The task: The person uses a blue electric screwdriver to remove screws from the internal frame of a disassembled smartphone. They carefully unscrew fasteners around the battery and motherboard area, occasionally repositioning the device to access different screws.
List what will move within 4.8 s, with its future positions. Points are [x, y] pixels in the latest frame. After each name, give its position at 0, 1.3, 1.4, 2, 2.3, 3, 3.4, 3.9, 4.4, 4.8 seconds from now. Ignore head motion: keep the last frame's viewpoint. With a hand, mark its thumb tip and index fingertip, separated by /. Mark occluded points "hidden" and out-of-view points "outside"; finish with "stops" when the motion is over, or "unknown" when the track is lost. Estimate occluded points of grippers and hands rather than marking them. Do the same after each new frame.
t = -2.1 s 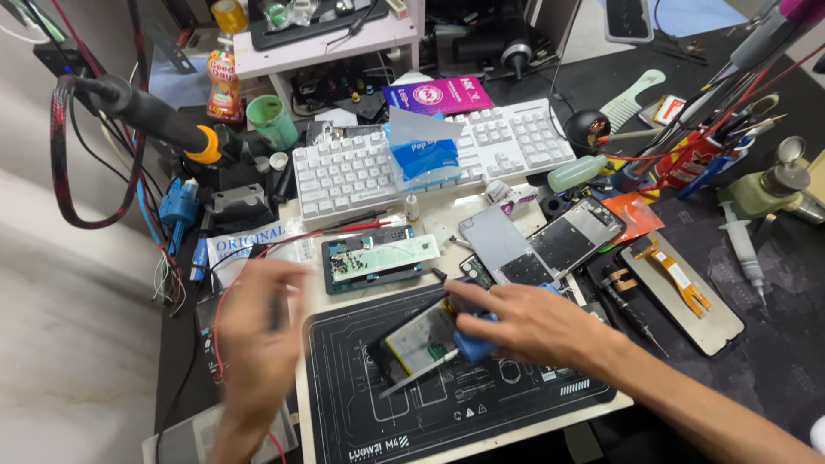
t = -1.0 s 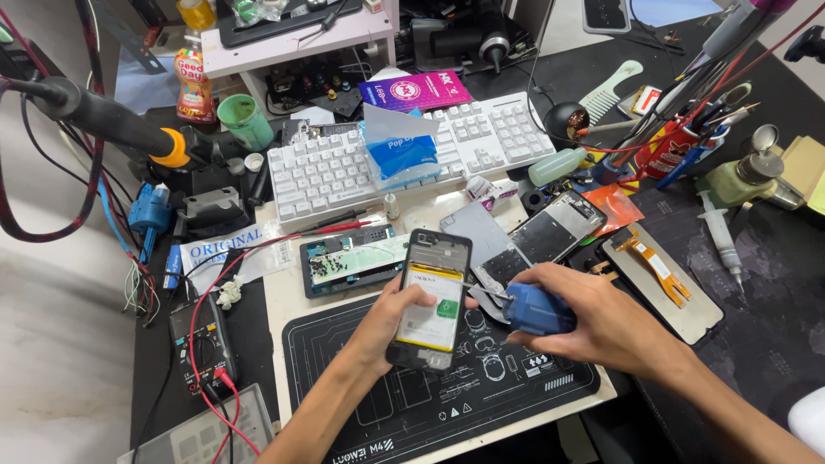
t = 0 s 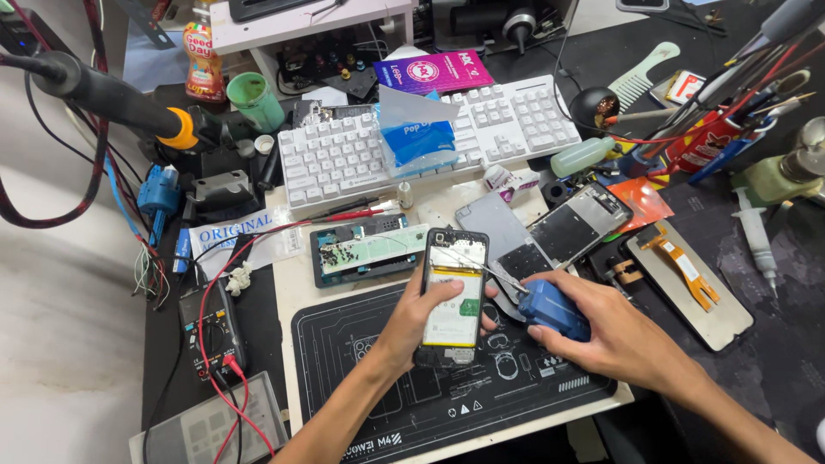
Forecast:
opened black smartphone with exposed battery: [452, 296] [451, 315] [456, 319] [459, 347] [459, 344] [448, 322] stops
blue electric screwdriver: [552, 309] [520, 320] [530, 310] [563, 339] [563, 336] [537, 330] [520, 323] stops
left hand: [459, 282]/[470, 257] [459, 289]/[464, 253] [466, 296]/[478, 282] [469, 337]/[506, 319] [464, 330]/[504, 312] [459, 292]/[463, 253] [468, 290]/[464, 255] [466, 287]/[466, 258] [469, 289]/[465, 261] [463, 284]/[465, 257]
right hand: [534, 335]/[526, 282] [501, 336]/[512, 308] [513, 324]/[514, 292] [557, 320]/[499, 275] [549, 308]/[499, 269] [510, 342]/[500, 314] [498, 346]/[493, 316] [495, 341]/[500, 312] [493, 344]/[501, 315] [498, 341]/[510, 311]

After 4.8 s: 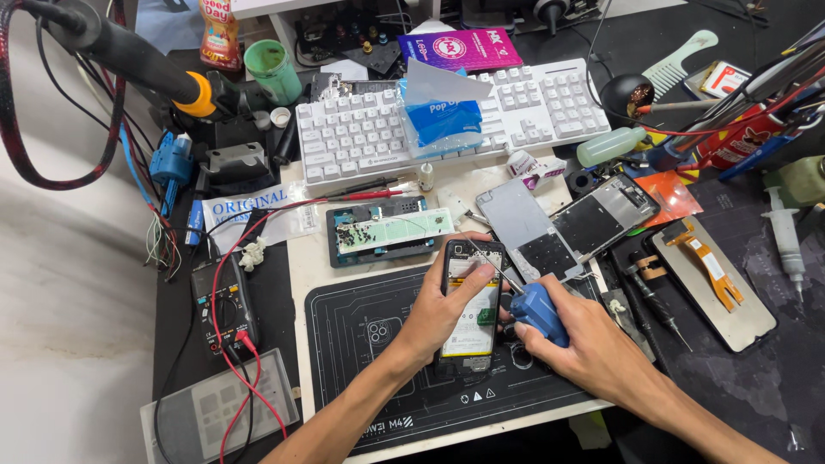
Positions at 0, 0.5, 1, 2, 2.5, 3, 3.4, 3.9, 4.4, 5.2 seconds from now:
blue electric screwdriver: [538, 313] [530, 319] [529, 319] [538, 310] [554, 305] [553, 303] [551, 299] [551, 303] [548, 304] [543, 303]
left hand: [488, 269]/[489, 242] [487, 267]/[487, 241] [486, 266]/[488, 242] [479, 260]/[485, 236] [432, 236]/[487, 236] [429, 239]/[482, 229] [427, 239]/[478, 231] [428, 237]/[482, 229] [426, 237]/[479, 227] [429, 240]/[485, 234]
right hand: [520, 330]/[533, 300] [515, 336]/[526, 308] [513, 336]/[524, 304] [521, 330]/[530, 295] [530, 331]/[528, 272] [527, 326]/[530, 274] [525, 322]/[533, 274] [533, 325]/[530, 273] [531, 327]/[538, 287] [526, 325]/[538, 284]

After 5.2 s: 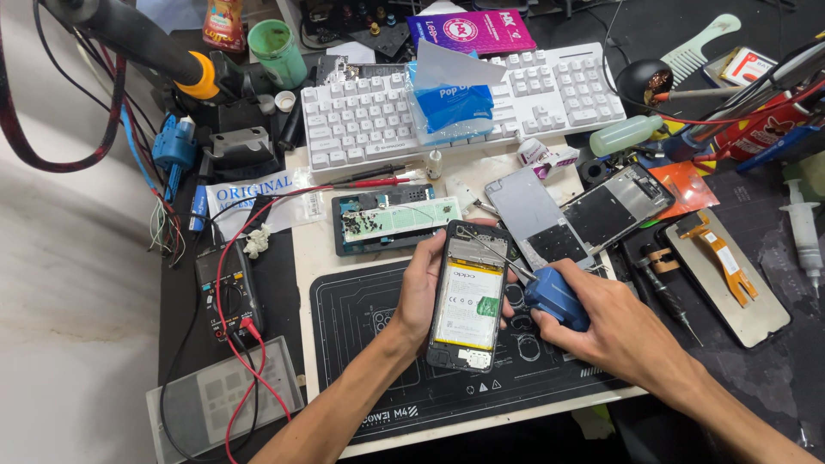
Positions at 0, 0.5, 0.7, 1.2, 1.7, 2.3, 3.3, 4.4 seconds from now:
blue electric screwdriver: [556, 298] [551, 300] [549, 305] [550, 304] [549, 306] stops
right hand: [538, 320]/[551, 279] [535, 321]/[543, 282] [533, 328]/[539, 285] [534, 325]/[540, 287] [534, 329]/[539, 286] [527, 339]/[531, 295] stops

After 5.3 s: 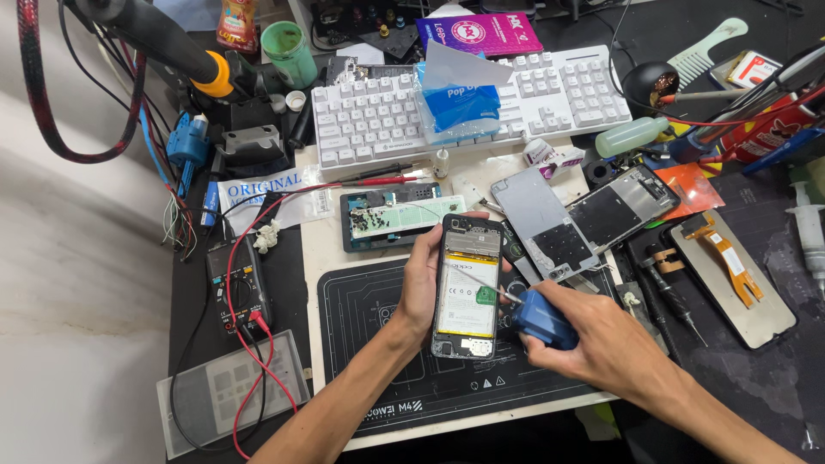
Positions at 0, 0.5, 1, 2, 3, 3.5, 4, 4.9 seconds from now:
opened black smartphone with exposed battery: [467, 287] [468, 286] [468, 289] [468, 289] [528, 329] [541, 331] [555, 329] [574, 324]
blue electric screwdriver: [545, 320] [543, 318] [543, 315] [541, 316] [591, 333] [603, 331] [616, 328] [633, 329]
left hand: [436, 226]/[490, 218] [438, 223]/[493, 215] [438, 227]/[492, 219] [438, 227]/[492, 220] [509, 271]/[512, 228] [500, 274]/[503, 263] [479, 249]/[474, 249] [488, 270]/[482, 265]
right hand: [530, 343]/[534, 300] [529, 343]/[533, 300] [530, 338]/[534, 298] [530, 340]/[531, 298] [569, 312]/[526, 303] [565, 319]/[525, 307] [567, 334]/[540, 317] [576, 343]/[554, 313]

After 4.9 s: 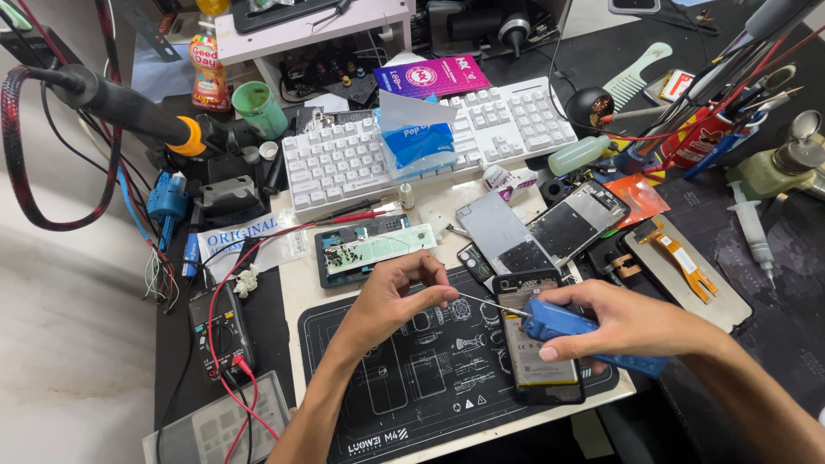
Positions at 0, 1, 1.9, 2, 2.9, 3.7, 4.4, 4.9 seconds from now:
opened black smartphone with exposed battery: [538, 339] [567, 332] [554, 325] [552, 326] [555, 334] [547, 329] [531, 341] [536, 337]
blue electric screwdriver: [592, 338] [613, 328] [605, 324] [604, 325] [602, 324] [599, 318] [582, 332] [587, 330]
left hand: [452, 294]/[446, 290] [462, 315]/[447, 315] [458, 296]/[454, 288] [459, 301]/[452, 294] [451, 301]/[446, 303] [452, 283]/[447, 289] [445, 291]/[449, 282] [442, 283]/[444, 279]
right hand: [539, 357]/[521, 330] [575, 362]/[552, 317] [555, 350]/[543, 308] [556, 353]/[543, 310] [563, 352]/[543, 313] [558, 330]/[536, 310] [541, 349]/[524, 337] [539, 343]/[521, 324]

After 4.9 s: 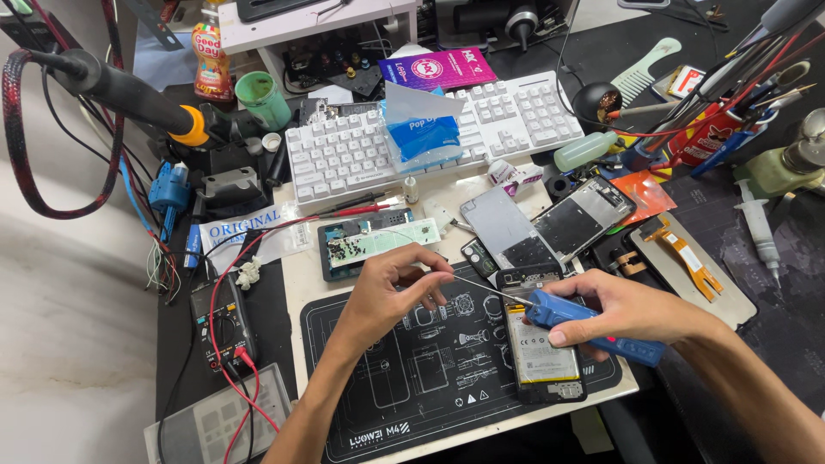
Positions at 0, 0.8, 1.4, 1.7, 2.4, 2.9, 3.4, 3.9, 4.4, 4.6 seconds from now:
opened black smartphone with exposed battery: [541, 335] [531, 331] [526, 332] [526, 332] [528, 346] [531, 346] [532, 340] [537, 331] [490, 306] [476, 289]
blue electric screwdriver: [593, 329] [581, 326] [578, 327] [578, 327] [580, 332] [583, 332] [585, 332] [593, 322] [553, 306] [553, 302]
left hand: [447, 279]/[449, 275] [442, 271]/[441, 261] [440, 269]/[436, 259] [439, 268]/[435, 259] [430, 267]/[439, 274] [422, 254]/[433, 268] [446, 279]/[448, 278] [414, 250]/[418, 256] [456, 246]/[522, 279] [443, 238]/[507, 265]
right hand: [545, 341]/[526, 321] [534, 337]/[523, 328] [531, 335]/[518, 324] [531, 336]/[518, 326] [544, 345]/[516, 332] [547, 344]/[516, 331] [545, 346]/[518, 328] [551, 328]/[526, 315] [528, 286]/[498, 285] [526, 293]/[499, 280]

